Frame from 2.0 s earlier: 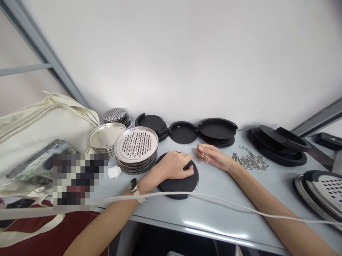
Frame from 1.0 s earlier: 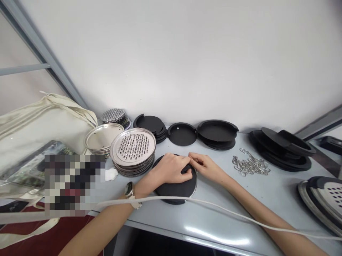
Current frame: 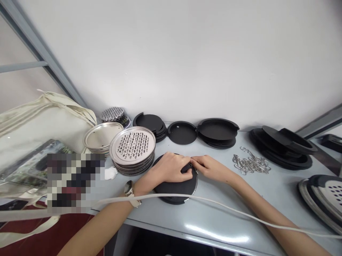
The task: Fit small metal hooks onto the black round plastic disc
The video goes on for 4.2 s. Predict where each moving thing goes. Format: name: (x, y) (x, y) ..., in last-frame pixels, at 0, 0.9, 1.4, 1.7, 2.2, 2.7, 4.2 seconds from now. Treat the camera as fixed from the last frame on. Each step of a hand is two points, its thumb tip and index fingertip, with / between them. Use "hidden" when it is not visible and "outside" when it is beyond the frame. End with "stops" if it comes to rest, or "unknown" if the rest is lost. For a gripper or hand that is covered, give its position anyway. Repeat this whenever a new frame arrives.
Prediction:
right hand: (191, 161)/(197, 172) (190, 162)/(201, 169) (191, 164)/(201, 173) (193, 164)/(199, 173) (192, 164)/(202, 174) (195, 168)/(202, 175) (195, 168)/(204, 178)

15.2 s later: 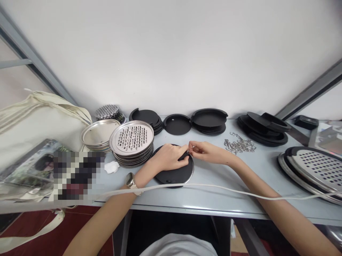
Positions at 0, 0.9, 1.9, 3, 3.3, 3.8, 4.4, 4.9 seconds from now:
small metal hooks: (189, 151) (188, 152) (198, 161) (193, 158) (191, 157) (193, 157) stops
left hand: (186, 157)/(184, 154) (186, 157)/(183, 154) (188, 164)/(184, 162) (190, 166)/(183, 164) (190, 164)/(184, 163) (190, 165)/(189, 160) (190, 165)/(190, 162) (191, 165)/(188, 164)

